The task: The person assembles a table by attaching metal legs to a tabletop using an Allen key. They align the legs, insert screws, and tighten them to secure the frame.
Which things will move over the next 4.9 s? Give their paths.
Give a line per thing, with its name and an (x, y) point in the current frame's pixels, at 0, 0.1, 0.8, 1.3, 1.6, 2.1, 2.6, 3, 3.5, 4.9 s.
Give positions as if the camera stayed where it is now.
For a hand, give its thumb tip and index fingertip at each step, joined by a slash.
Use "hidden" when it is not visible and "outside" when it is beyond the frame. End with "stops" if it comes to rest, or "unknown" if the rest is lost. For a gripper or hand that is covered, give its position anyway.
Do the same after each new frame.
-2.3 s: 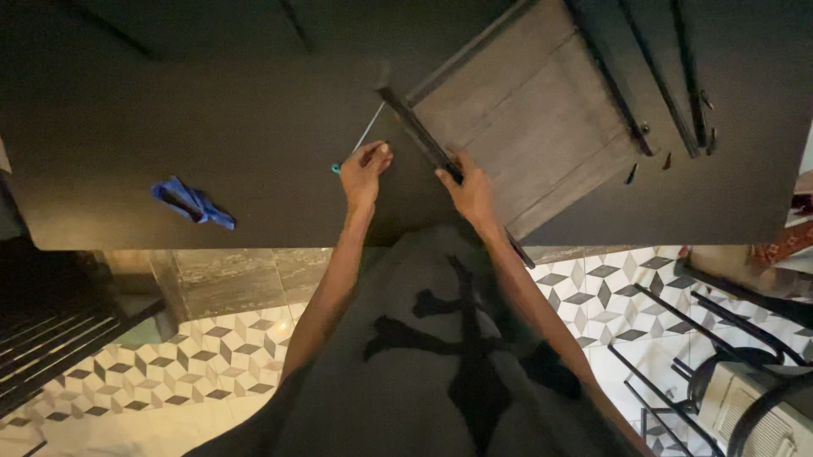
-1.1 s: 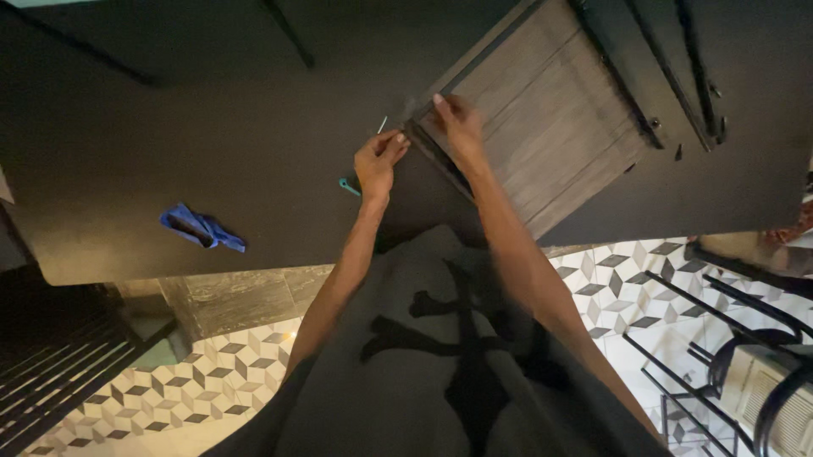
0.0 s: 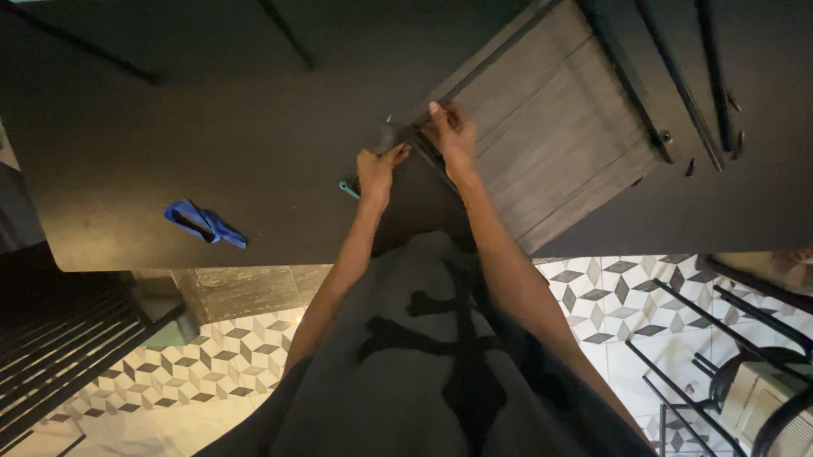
black metal table leg: (405, 131) (405, 132) (425, 125) (429, 123) (430, 124) (438, 119) (448, 110) (446, 111) (445, 109) (441, 104)
left hand: (400, 147)/(404, 148) (399, 143)/(394, 151) (407, 141)/(404, 132) (410, 139)/(401, 128) (410, 140)/(406, 139) (384, 164)/(360, 151) (354, 195)/(348, 187) (352, 200)/(350, 190) (350, 198)/(340, 184) (340, 197)/(348, 194)
right hand: (433, 106)/(432, 111) (433, 106)/(431, 110) (442, 108)/(448, 105) (446, 105)/(453, 102) (446, 107)/(445, 106) (452, 112)/(452, 104) (456, 112)/(457, 108) (452, 109)/(454, 103) (453, 110)/(454, 103) (447, 105)/(446, 101)

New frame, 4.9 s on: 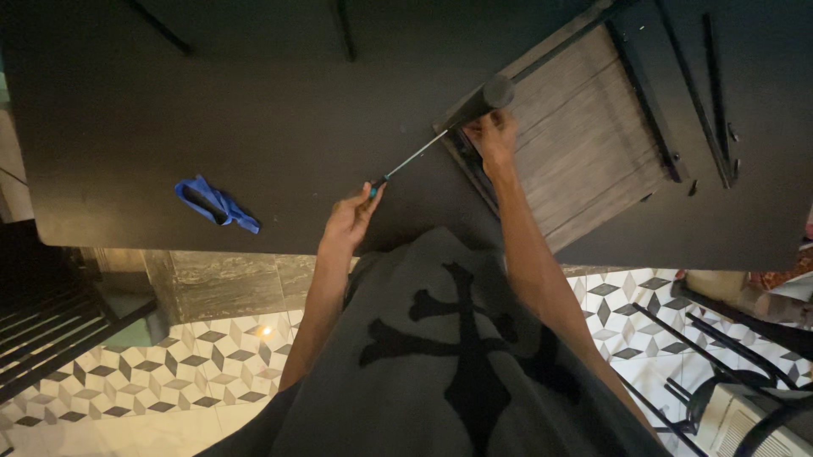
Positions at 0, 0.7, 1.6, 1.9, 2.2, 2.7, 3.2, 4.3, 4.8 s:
T-handle Allen key with teal and black grip: (384, 179) (383, 177) (383, 180) (383, 176) (389, 155) stops
small black screw: hidden hidden hidden hidden hidden (448, 131) (447, 131) (447, 138) (428, 168)
left hand: (367, 187)/(372, 186) (378, 188)/(375, 167) (378, 197)/(379, 179) (383, 189)/(377, 177) (407, 161)/(389, 144) (448, 134)/(443, 129) (447, 135)/(444, 132) (444, 134)/(445, 137) (422, 159)/(428, 162)
right hand: (481, 108)/(478, 105) (482, 107)/(479, 105) (483, 110)/(480, 109) (483, 108)/(478, 105) (480, 107)/(475, 104) (482, 111)/(482, 102) (483, 110)/(481, 102) (483, 109)/(481, 103) (485, 108)/(498, 102)

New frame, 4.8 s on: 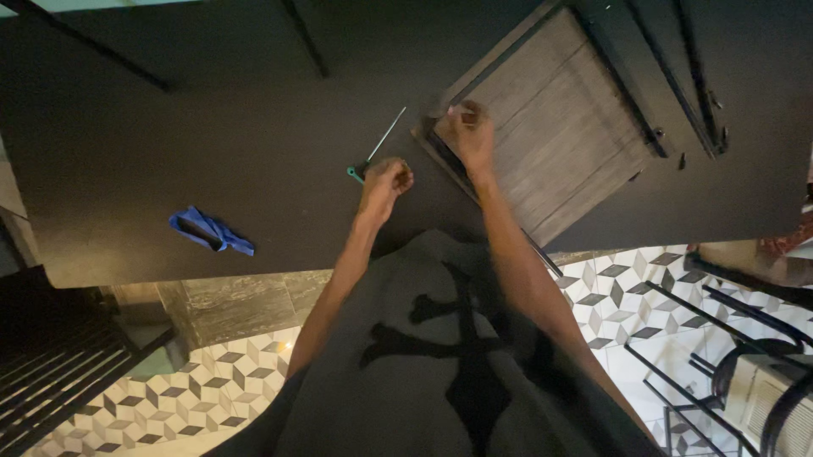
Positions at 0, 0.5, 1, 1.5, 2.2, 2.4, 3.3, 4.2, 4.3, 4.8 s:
small black screw: (406, 174) (495, 185) (646, 173) (673, 160) stops
small black screw: (724, 135) (724, 135) (724, 135) (724, 135) (747, 145) (758, 157) (439, 177) (399, 150) stops
left hand: (398, 166)/(404, 168) (493, 180)/(498, 186) (603, 176)/(607, 181) (602, 176)/(607, 181) (599, 169)/(604, 173) (618, 170)/(620, 169) (425, 188)/(421, 179) (396, 152)/(396, 147) stops
right hand: (452, 109)/(466, 101) (514, 189)/(511, 178) (662, 180)/(660, 180) (694, 159)/(697, 162) (743, 151)/(739, 154) (743, 167)/(732, 168) (446, 183)/(441, 178) (440, 184)/(434, 181) stops

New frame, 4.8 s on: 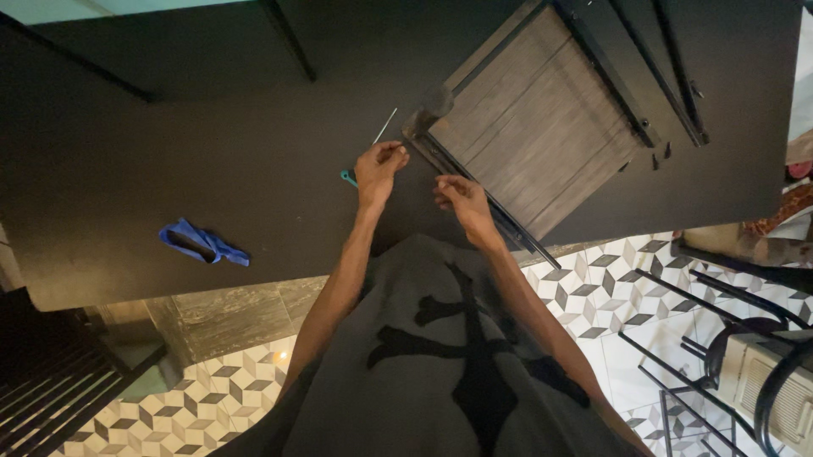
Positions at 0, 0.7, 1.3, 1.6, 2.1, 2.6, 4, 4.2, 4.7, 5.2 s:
left hand: (400, 150)/(399, 145) (406, 144)/(406, 140) (412, 145)/(396, 129) (404, 140)/(407, 141) (399, 137)/(401, 135) (409, 140)/(405, 137) (401, 138)/(405, 139) (408, 138)/(410, 139) (416, 155)/(395, 130) (357, 185)/(346, 177)
right hand: (442, 182)/(436, 180) (443, 185)/(437, 182) (452, 165)/(443, 166) (451, 163)/(444, 164) (458, 155)/(453, 156) (439, 117)/(434, 121) (441, 117)/(437, 114) (439, 118)/(434, 116) (438, 116)/(432, 117) (444, 122)/(440, 117)

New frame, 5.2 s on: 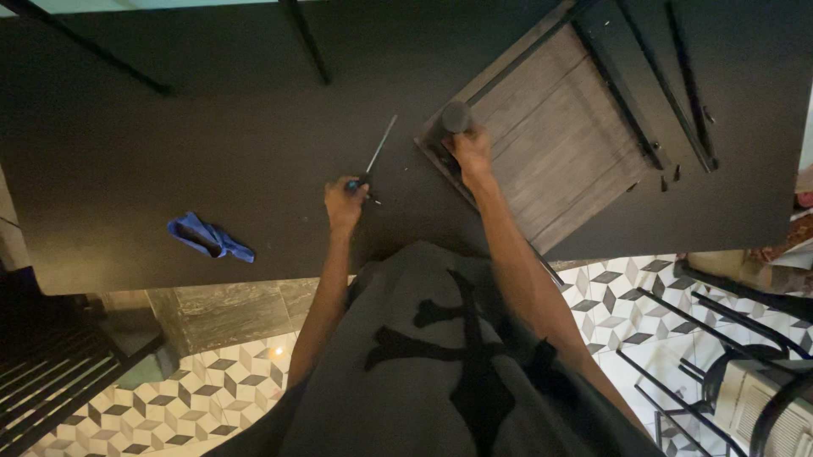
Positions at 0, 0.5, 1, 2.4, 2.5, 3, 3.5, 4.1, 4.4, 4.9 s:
T-handle Allen key with teal and black grip: (366, 174) (364, 193) (363, 194) (363, 196) (363, 195) (361, 196) (363, 195) (360, 192) (360, 188) (365, 195)
left hand: (364, 186)/(353, 177) (359, 206)/(353, 197) (358, 205)/(353, 196) (360, 206)/(354, 196) (359, 205)/(353, 195) (358, 206)/(351, 197) (340, 206)/(354, 215) (327, 206)/(338, 194) (348, 210)/(346, 193) (346, 206)/(345, 205)
right hand: (454, 128)/(450, 123) (452, 123)/(446, 119) (453, 123)/(448, 120) (452, 117)/(446, 121) (454, 118)/(448, 121) (389, 178)/(392, 178) (390, 170)/(385, 175) (389, 165)/(383, 171) stops

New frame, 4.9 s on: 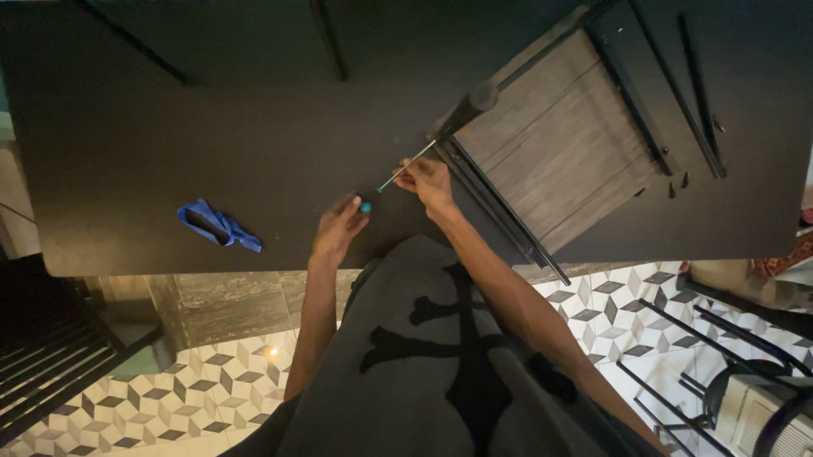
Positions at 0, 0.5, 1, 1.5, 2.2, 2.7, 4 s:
left hand: (358, 201)/(357, 201) (351, 201)/(357, 202) (348, 202)/(360, 211) (341, 200)/(357, 199) (337, 198)/(361, 214) (359, 206)/(354, 188) (360, 202)/(361, 197)
right hand: (406, 161)/(402, 166) (410, 158)/(403, 162) (413, 160)/(406, 162) (414, 160)/(407, 161) (418, 156)/(410, 157) (421, 155)/(412, 155) (424, 148)/(417, 150)

